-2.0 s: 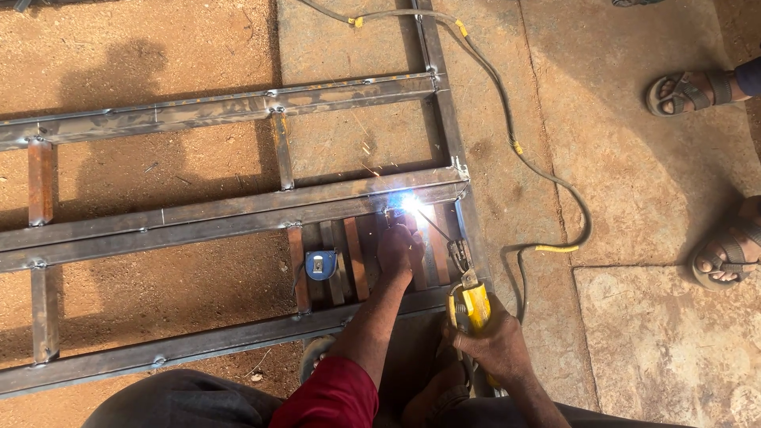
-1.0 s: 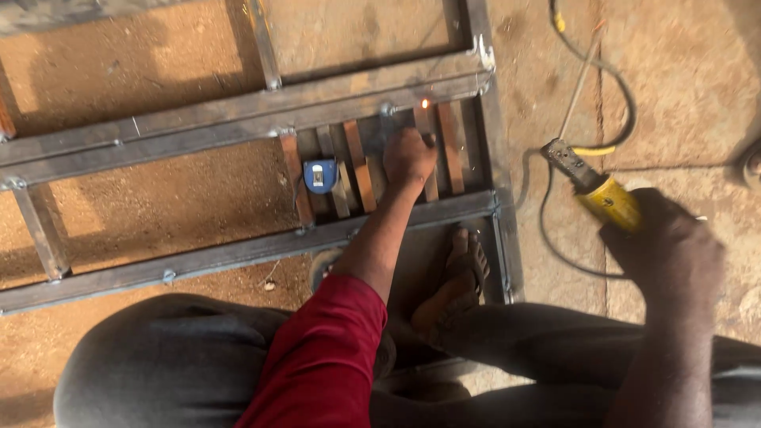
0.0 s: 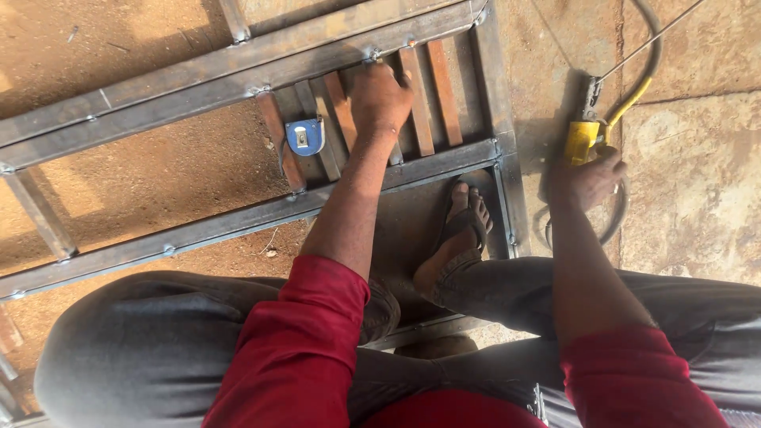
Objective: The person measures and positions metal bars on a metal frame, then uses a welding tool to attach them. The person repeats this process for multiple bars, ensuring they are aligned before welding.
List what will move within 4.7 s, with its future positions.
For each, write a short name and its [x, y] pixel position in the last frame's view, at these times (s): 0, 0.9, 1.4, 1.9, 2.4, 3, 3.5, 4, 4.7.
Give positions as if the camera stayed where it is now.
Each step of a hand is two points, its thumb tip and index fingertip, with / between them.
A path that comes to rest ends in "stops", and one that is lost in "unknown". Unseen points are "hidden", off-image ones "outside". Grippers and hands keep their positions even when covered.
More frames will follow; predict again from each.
yellow welding electrode holder: [581, 143] [555, 164] stops
blue tape measure: [304, 137] [298, 156] [391, 159] [295, 175] [280, 180] [283, 187] stops
short rusty metal bar: [445, 93] [445, 93] [445, 93] [445, 93] [445, 93] [445, 93] [427, 105] [430, 109] [432, 101]
left hand: [407, 72]/[389, 80] [300, 168]/[298, 129] [411, 166]/[404, 140] [313, 176]/[313, 166] [301, 178]/[298, 169] [304, 185]/[302, 177] [303, 186]/[302, 181] stops
right hand: [566, 159]/[593, 148] [454, 142]/[448, 134] [402, 141]/[403, 128] [422, 154]/[430, 142] [406, 164]/[423, 152] [403, 164]/[421, 150] [426, 132]/[442, 109] stops

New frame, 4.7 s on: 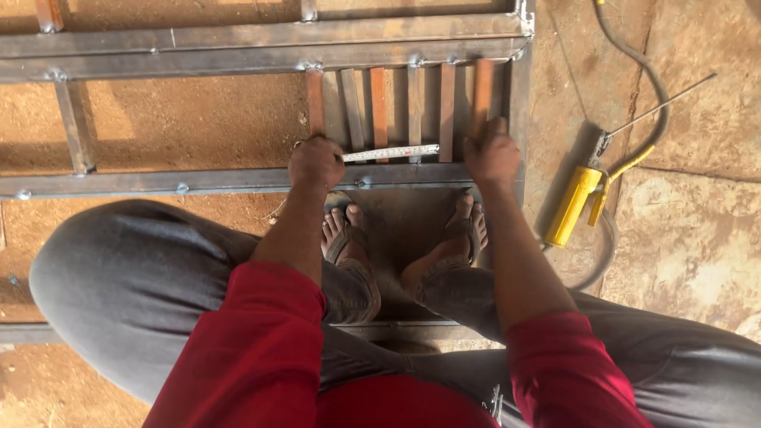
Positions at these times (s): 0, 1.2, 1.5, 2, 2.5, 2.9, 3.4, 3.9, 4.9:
blue tape measure: [323, 158] [315, 94] [322, 81] [322, 80] [331, 143] [334, 155] [334, 150] [332, 147] [333, 77]
short rusty metal bar: [480, 109] [465, 174] [443, 170] [450, 151] [507, 156] [507, 152] stops
left hand: [335, 162]/[339, 157] [327, 88]/[328, 85] [334, 76]/[337, 73] [334, 81]/[337, 79] [336, 147]/[340, 144] [342, 159]/[347, 156] [346, 156]/[354, 151] [343, 154]/[351, 148] [348, 82]/[345, 75]
right hand: [469, 141]/[491, 125] [463, 197]/[492, 199] [459, 198]/[440, 152] [468, 191]/[484, 171] [503, 183]/[518, 162] [473, 155]/[474, 147] [461, 157]/[466, 147] stops

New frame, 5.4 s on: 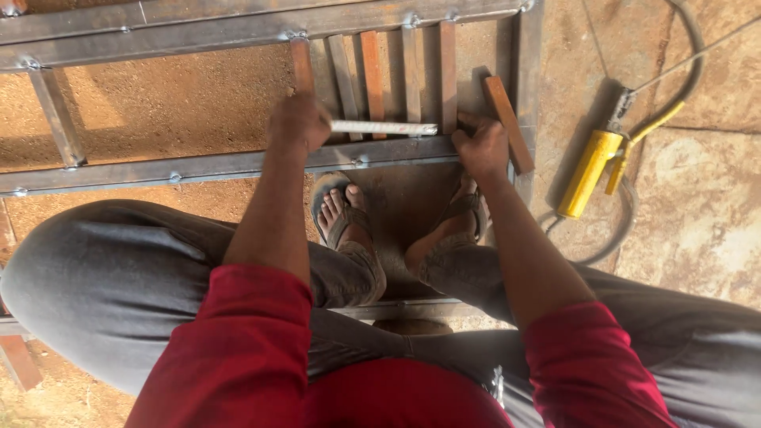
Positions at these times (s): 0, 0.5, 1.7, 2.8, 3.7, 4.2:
yellow welding electrode holder: [592, 166] [592, 166] [592, 166] [628, 155] [567, 268] [553, 263]
left hand: [322, 131]/[328, 125] [333, 140]/[334, 131] [398, 91]/[427, 51] [438, 108]/[438, 103] [435, 115]/[435, 107] [440, 115]/[439, 112]
right hand: [459, 136]/[462, 118] [456, 140]/[457, 120] [455, 137]/[456, 123] [610, 167]/[652, 166] [539, 304]/[579, 252] [531, 303]/[568, 242]

